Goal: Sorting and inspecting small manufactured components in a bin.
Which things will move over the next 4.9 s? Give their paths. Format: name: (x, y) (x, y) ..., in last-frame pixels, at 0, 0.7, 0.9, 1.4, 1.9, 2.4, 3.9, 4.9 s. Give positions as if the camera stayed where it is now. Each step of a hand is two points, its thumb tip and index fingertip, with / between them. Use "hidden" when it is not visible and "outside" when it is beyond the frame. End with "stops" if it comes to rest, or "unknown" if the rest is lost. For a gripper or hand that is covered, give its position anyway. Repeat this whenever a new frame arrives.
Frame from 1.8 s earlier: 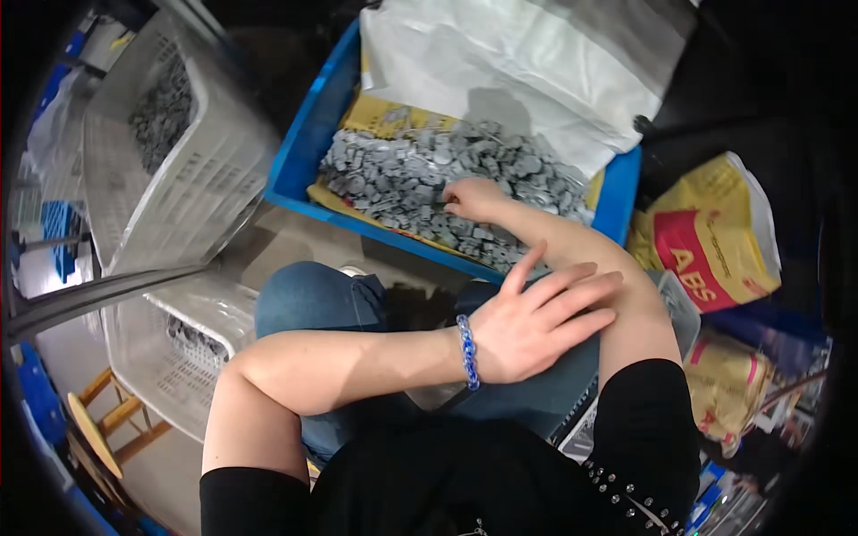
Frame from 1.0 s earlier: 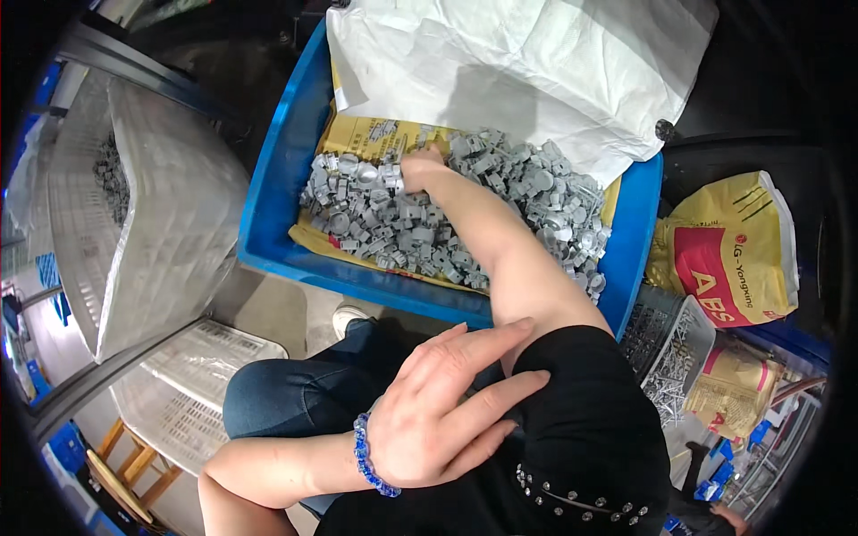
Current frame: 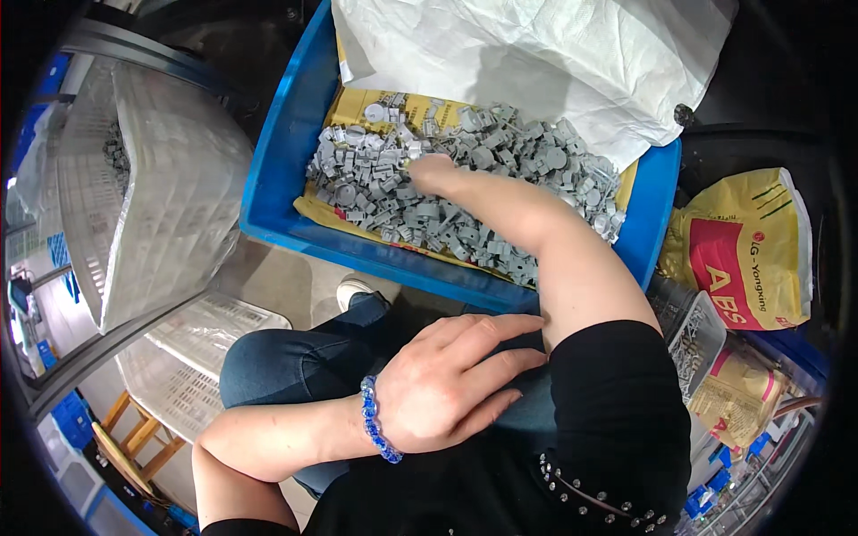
bunch of thin grey plastic sprues: hidden (421, 189) (432, 220) (544, 139) (711, 438) hidden hidden hidden
left hand: (501, 391)/(536, 358) (506, 400)/(533, 371) (505, 398)/(532, 370) (469, 201)/(484, 186) (467, 102)/(473, 92) (420, 89)/(425, 81) (467, 238)/(491, 204) (513, 287)/(533, 241)
right hand: (420, 185)/(422, 179) (432, 217)/(429, 209) (429, 219)/(431, 205) (532, 161)/(523, 145) (685, 438)/(698, 431) (592, 411)/(604, 400) (489, 322)/(514, 205) (531, 203)/(532, 179)

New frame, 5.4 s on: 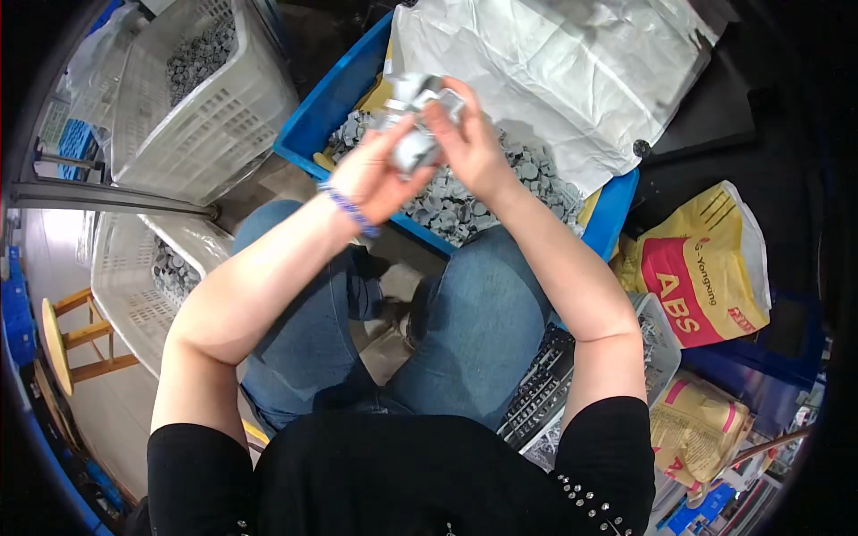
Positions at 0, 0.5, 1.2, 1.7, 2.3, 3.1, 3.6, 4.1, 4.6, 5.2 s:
handful of grey plastic parts: hidden hidden hidden hidden hidden (489, 172) (340, 154) hidden hidden hidden
handful of grey plastic parts: hidden hidden hidden hidden hidden hidden hidden hidden (504, 223) (381, 160)
left hand: (402, 124)/(417, 115) (164, 266)/(156, 224) (444, 154)/(454, 141) (454, 146)/(435, 113) (188, 230)/(181, 174) (438, 186)/(450, 162) (353, 164)/(361, 130) (152, 255)/(135, 216) (474, 184)/(495, 154) (385, 153)/(399, 145)
right hand: (428, 116)/(436, 83) (466, 200)/(465, 172) (443, 228)/(431, 197) (452, 165)/(462, 112) (490, 191)/(493, 168) (490, 179)/(487, 168) (394, 199)/(371, 93) (491, 233)/(491, 208) (506, 233)/(505, 216) (401, 213)/(416, 106)

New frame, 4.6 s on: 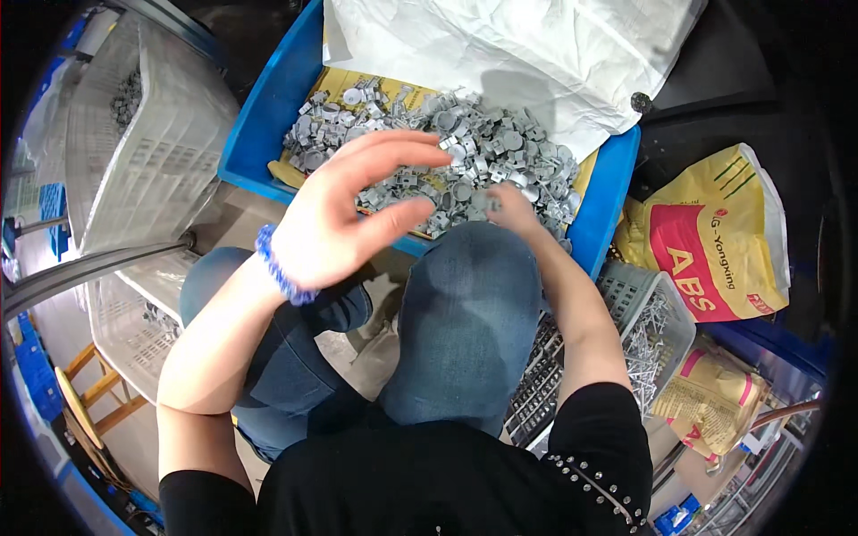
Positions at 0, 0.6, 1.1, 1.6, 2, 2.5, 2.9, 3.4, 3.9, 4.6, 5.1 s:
handful of grey plastic parts: (488, 204) (283, 209) hidden hidden hidden hidden hidden hidden hidden hidden hidden
left hand: (411, 208)/(437, 159) (290, 195)/(316, 170) (138, 329)/(118, 312) (419, 275)/(429, 232) (401, 278)/(407, 228) (204, 286)/(147, 218) (121, 300)/(92, 273) (381, 226)/(400, 181) (367, 175)/(314, 76) (160, 256)/(148, 202) (303, 299)/(323, 244)
right hand: (491, 215)/(488, 195) (316, 278)/(294, 138) (518, 222)/(510, 198) (406, 178)/(389, 151) (573, 201)/(579, 182) (364, 327)/(352, 221) (555, 210)/(560, 198) (518, 197)/(514, 169) (389, 263)/(367, 165) (507, 272)/(517, 257) (499, 259)/(509, 246)

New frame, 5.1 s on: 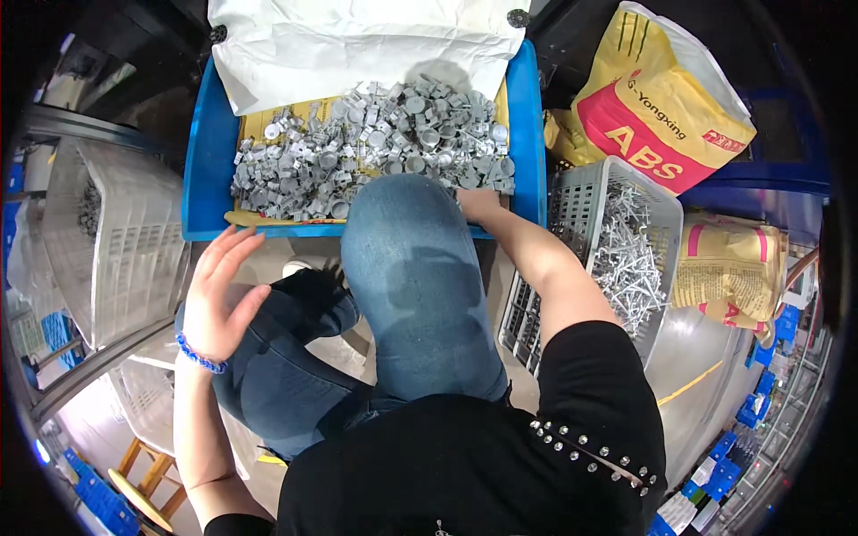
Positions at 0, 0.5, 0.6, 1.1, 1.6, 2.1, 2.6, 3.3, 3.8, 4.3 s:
handful of grey plastic parts: hidden (501, 195) (480, 129) (114, 335) hidden hidden hidden hidden hidden hidden
handful of grey plastic parts: hidden hidden hidden hidden hidden hidden hidden (471, 161) (120, 284) hidden
left hand: (258, 290)/(255, 239) (243, 322)/(230, 274) (257, 309)/(219, 236) (144, 358)/(102, 340) (150, 331)/(119, 297) (312, 218)/(313, 175) (309, 215)/(311, 186) (327, 221)/(319, 171) (158, 304)/(125, 270) (144, 372)/(125, 361)
right hand: (459, 215)/(465, 199) (476, 183)/(493, 183) (471, 130)/(478, 132) (250, 315)/(221, 254) (476, 203)/(479, 196) (623, 240)/(621, 223) (471, 204)/(460, 201) (481, 180)/(484, 156) (397, 191)/(379, 128) (489, 168)/(500, 162)

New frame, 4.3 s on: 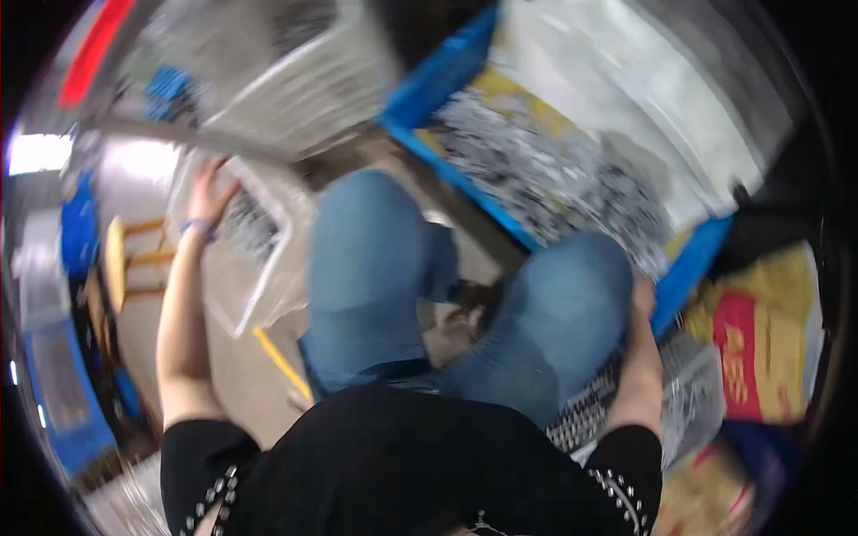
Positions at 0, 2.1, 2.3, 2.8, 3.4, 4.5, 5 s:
handful of grey plastic parts: hidden hidden hidden hidden (650, 286) (209, 121) hidden
thin grey plastic sprue: hidden hidden hidden hidden hidden (536, 110) (588, 107)
left hand: (236, 183)/(225, 159) (560, 230)/(598, 212) (538, 199)/(559, 181) (535, 232)/(562, 210) (561, 222)/(582, 205) (522, 116)/(533, 120) (557, 104)/(576, 123)
right hand: (633, 274)/(641, 274) (699, 404)/(710, 405) (689, 383)/(715, 372) (622, 276)/(622, 261) (657, 273)/(668, 272) (196, 132)/(215, 70) (574, 142)/(605, 80)

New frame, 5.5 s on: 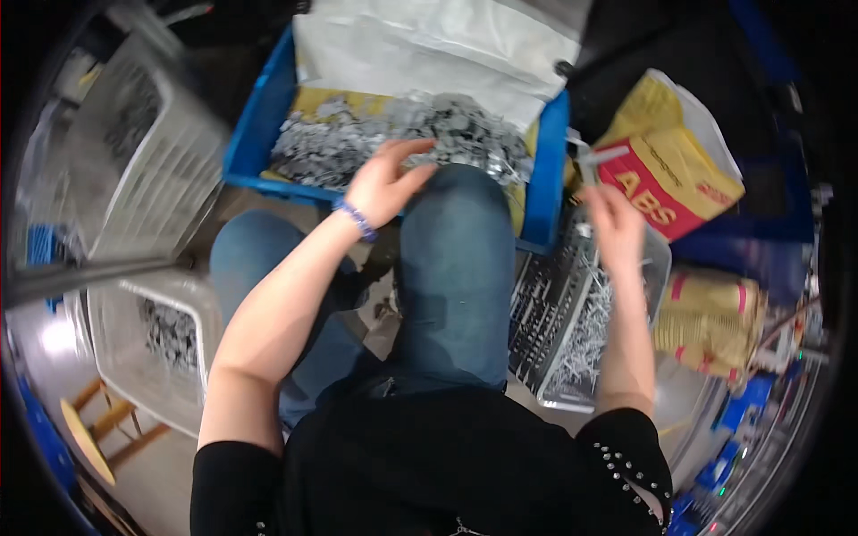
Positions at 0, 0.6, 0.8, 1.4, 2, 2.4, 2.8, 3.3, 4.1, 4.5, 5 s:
branched grey plastic sprues: hidden hidden hidden (534, 186) (688, 268) (691, 274) hidden hidden hidden hidden hidden
grey molded plastic part: hidden hidden hidden hidden (667, 282) (656, 290) (494, 275) (140, 242) hidden hidden hidden
left hand: (423, 170)/(429, 149) (409, 201)/(417, 180) (414, 202)/(422, 180) (412, 202)/(421, 182) (405, 201)/(413, 180) (402, 204)/(409, 182) (440, 196)/(445, 163) (148, 261)/(130, 231) (424, 191)/(442, 157) (409, 174)/(412, 159) (420, 174)/(421, 160)
right hand: (591, 202)/(589, 204) (509, 205)/(506, 188) (501, 202)/(498, 192) (532, 202)/(532, 199) (679, 277)/(681, 276) (678, 284)/(679, 276) (658, 278)/(664, 256) (481, 140)/(490, 126) (648, 248)/(653, 239) (505, 157)/(512, 138) (477, 144)/(476, 136)

